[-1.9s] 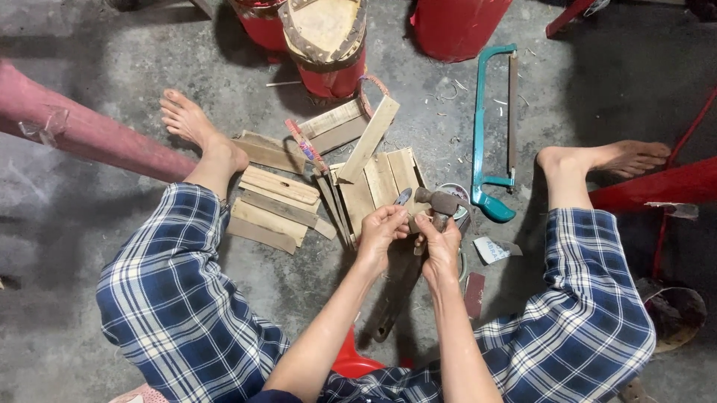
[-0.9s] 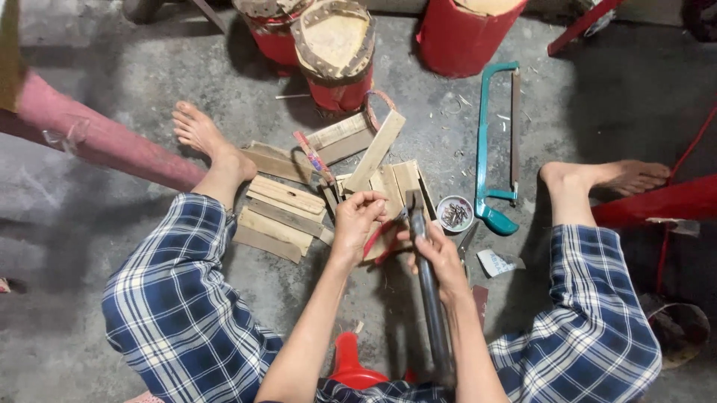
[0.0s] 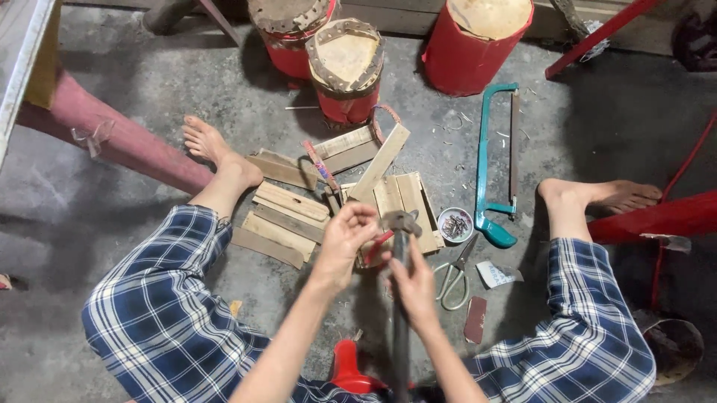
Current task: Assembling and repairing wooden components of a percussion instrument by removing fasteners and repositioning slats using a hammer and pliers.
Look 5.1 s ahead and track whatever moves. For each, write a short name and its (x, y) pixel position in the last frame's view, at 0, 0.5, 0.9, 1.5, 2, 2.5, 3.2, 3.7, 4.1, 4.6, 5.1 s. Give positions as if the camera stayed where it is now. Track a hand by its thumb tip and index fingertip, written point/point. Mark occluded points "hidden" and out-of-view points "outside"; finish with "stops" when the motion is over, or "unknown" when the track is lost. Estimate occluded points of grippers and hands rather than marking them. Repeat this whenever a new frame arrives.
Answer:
claw hammer with dark handle: (400, 252) (357, 237) (349, 233) (336, 230) (343, 237) (401, 268) (387, 252) (378, 243) (373, 242) (377, 248) (364, 265)
left hand: (377, 228)/(375, 209) (349, 238)/(350, 238) (354, 242)/(353, 240) (353, 239)/(344, 236) (353, 259)/(339, 245) (393, 284)/(396, 263) (384, 276)/(380, 245) (381, 269)/(369, 244) (379, 267)/(369, 244) (386, 264)/(382, 247) (380, 264)/(384, 268)
right hand: (391, 264)/(409, 232) (352, 251)/(367, 224) (373, 232)/(380, 227) (372, 228)/(373, 228) (411, 225)/(412, 223) (437, 256)/(442, 249) (414, 265)/(417, 257) (411, 259)/(414, 254) (409, 255)/(415, 255) (407, 249)/(414, 251) (397, 257)/(402, 256)

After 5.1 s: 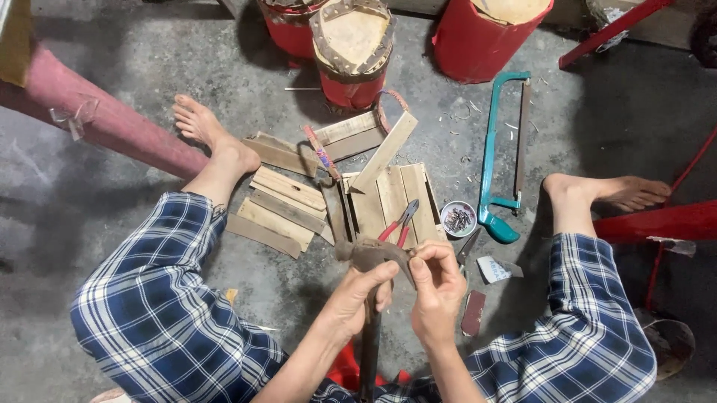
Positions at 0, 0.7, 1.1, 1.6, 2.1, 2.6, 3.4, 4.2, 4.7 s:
claw hammer with dark handle: (375, 269) (373, 265) (373, 266) (372, 264) (369, 261) (367, 257) (359, 249) (312, 234) (260, 233)
red-handled cutting pliers: (401, 223) (401, 223) (401, 223) (401, 223) (411, 229) (433, 262) (402, 230) (429, 245) (398, 226)
left hand: (392, 268)/(395, 272) (395, 265)/(397, 273) (396, 266)/(400, 268) (396, 264)/(391, 277) (390, 261)/(390, 269) (389, 258)/(389, 264) (386, 241)/(371, 277) (334, 209)/(327, 250) (282, 211)/(284, 252)
right hand: (411, 263)/(416, 262) (410, 259)/(415, 259) (412, 259)/(415, 257) (424, 230)/(433, 227) (401, 240)/(406, 234) (425, 291)/(411, 267) (395, 257)/(409, 224) (417, 262)/(431, 240) (390, 252)/(392, 239)

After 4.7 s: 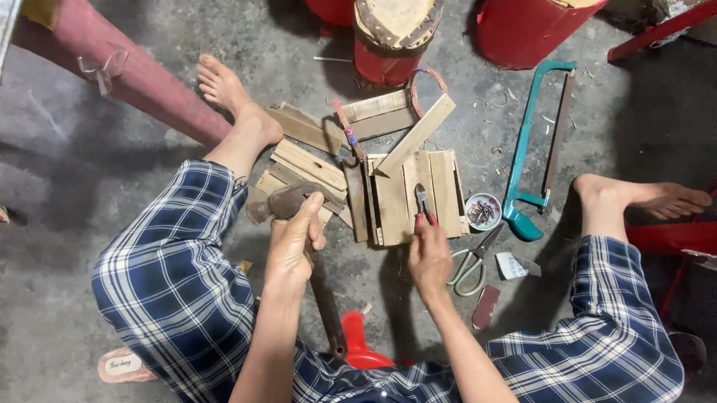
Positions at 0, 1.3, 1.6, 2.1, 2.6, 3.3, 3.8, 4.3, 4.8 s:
claw hammer with dark handle: (294, 213) (296, 210) (296, 210) (299, 214) (305, 218) (373, 251) (379, 257) (383, 261) (388, 271)
small metal nail: hidden hidden hidden hidden hidden (439, 250) (444, 273) (440, 274) (444, 282)
left hand: (318, 192)/(316, 235) (321, 189)/(320, 228) (320, 189)/(320, 226) (323, 192)/(322, 228) (331, 197)/(330, 241) (399, 273)/(397, 260) (404, 282)/(402, 273) (412, 291)/(411, 273) (419, 303)/(415, 280)
right hand: (413, 241)/(417, 228) (383, 248)/(380, 250) (386, 258)/(388, 258) (405, 248)/(401, 237) (384, 254)/(383, 244) (448, 244)/(450, 230) (447, 283)/(458, 267) (450, 287)/(463, 280) (454, 292)/(459, 283)

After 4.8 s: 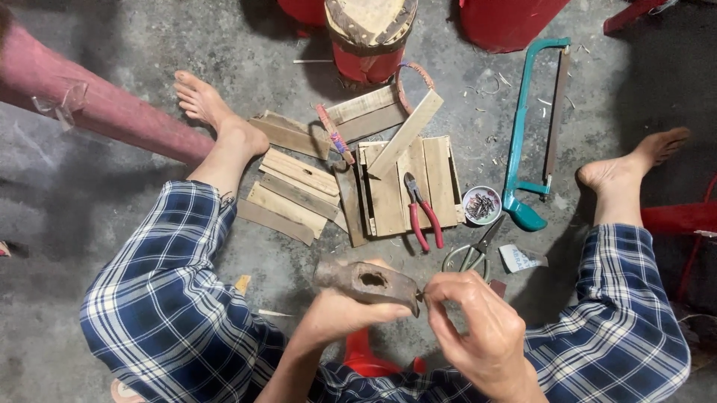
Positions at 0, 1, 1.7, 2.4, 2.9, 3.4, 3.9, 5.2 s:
claw hammer with dark handle: (367, 284) (369, 276) (369, 266) (371, 247) (373, 279) stops
red-handled cutting pliers: (419, 205) (419, 205) (419, 205) (419, 205) (419, 205) (419, 205) (419, 205) (428, 257)
left hand: (402, 315)/(397, 290) (404, 306)/(400, 284) (398, 287)/(395, 277) (398, 237)/(377, 274) (400, 227)/(385, 256) (403, 221)/(386, 250) (401, 221)/(384, 253) (398, 225)/(380, 258)
right hand: (432, 304)/(433, 297) (430, 295)/(424, 281) (419, 273)/(415, 266) (406, 230)/(407, 225) (408, 220)/(406, 216) (410, 213)/(406, 213) (416, 234)/(432, 204) (436, 295)/(429, 255)

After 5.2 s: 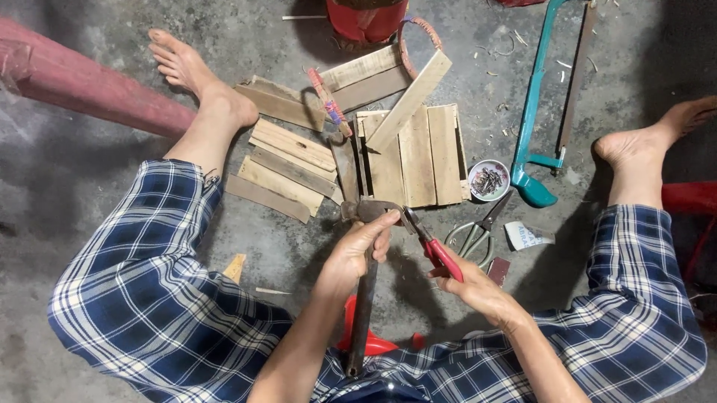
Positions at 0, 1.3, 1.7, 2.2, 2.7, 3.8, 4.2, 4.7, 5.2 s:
red-handled cutting pliers: (431, 243) (433, 243) (432, 241) (433, 246) (437, 245) (447, 241) (446, 242) stops
right hand: (438, 283)/(432, 239) (443, 276)/(437, 250) (437, 275)/(431, 250) (441, 280)/(434, 256) (450, 281)/(433, 258) (457, 279)/(446, 265) (456, 279)/(445, 268) (452, 281)/(443, 271) (450, 280)/(440, 270)

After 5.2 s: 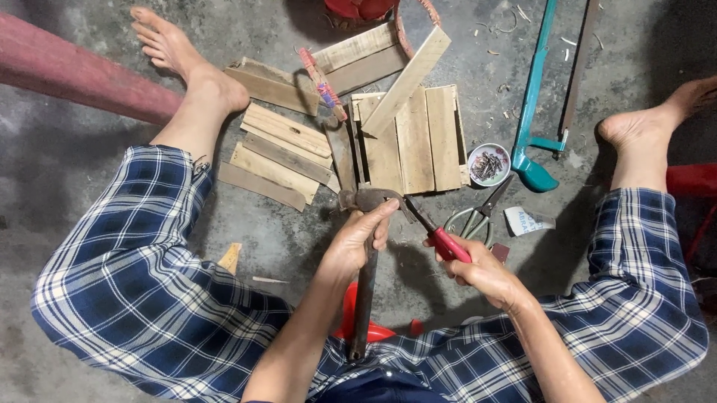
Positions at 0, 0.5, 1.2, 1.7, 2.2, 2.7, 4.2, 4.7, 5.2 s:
claw hammer with dark handle: (370, 261) (368, 260) (368, 260) (369, 260) (368, 260) (369, 249) (380, 241) (381, 239) (382, 230)
red-handled cutting pliers: (438, 234) (433, 233) (431, 228) (430, 228) (429, 226) (440, 241) (456, 273) (458, 273) (461, 270)
left hand: (397, 197)/(381, 233) (395, 199)/(392, 221) (395, 196)/(385, 220) (393, 195)/(386, 219) (393, 194)/(385, 217) (404, 206)/(387, 236) (424, 254)/(415, 238) (424, 254)/(414, 236) (419, 249)/(413, 237)
right hand: (447, 269)/(437, 258) (447, 267)/(433, 245) (450, 257)/(445, 230) (451, 255)/(446, 229) (451, 253)/(447, 226) (452, 275)/(437, 237) (457, 304)/(448, 247) (461, 298)/(449, 250) (460, 297)/(453, 255)

